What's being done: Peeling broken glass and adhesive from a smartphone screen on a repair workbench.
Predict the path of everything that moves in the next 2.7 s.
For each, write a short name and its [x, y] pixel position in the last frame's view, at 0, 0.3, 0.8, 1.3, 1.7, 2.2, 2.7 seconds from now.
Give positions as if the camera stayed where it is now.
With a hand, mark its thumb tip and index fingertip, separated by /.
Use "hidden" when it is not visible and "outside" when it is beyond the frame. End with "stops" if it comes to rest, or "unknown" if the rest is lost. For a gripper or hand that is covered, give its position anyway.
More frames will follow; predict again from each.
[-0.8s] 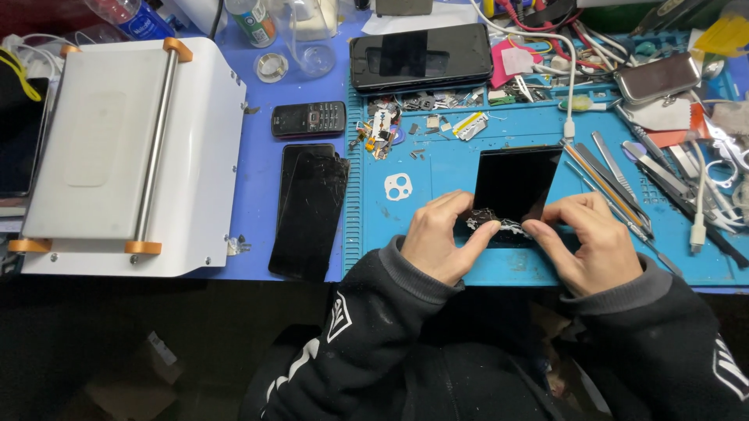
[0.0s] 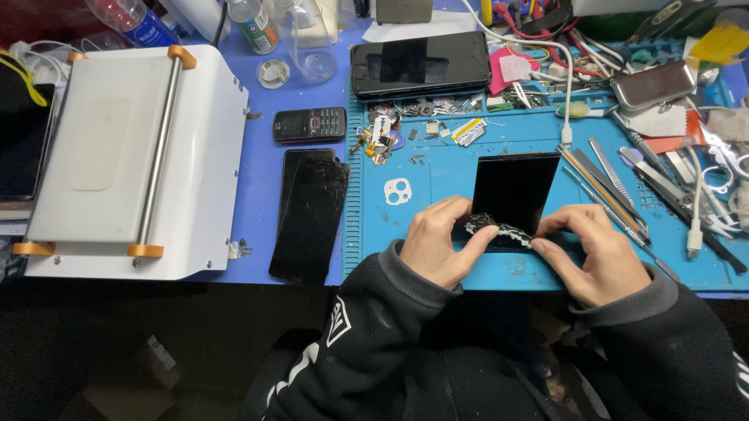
left hand: [492, 230]/[479, 216] [493, 232]/[478, 219] [492, 234]/[475, 220] [492, 234]/[475, 221] [494, 234]/[477, 221] [489, 235]/[468, 227] [489, 236]/[473, 226]
right hand: [538, 250]/[543, 232] [537, 238]/[543, 226] [542, 235]/[546, 224] [538, 235]/[545, 226] [551, 238]/[544, 227] [512, 239]/[530, 217] [487, 222]/[520, 190]

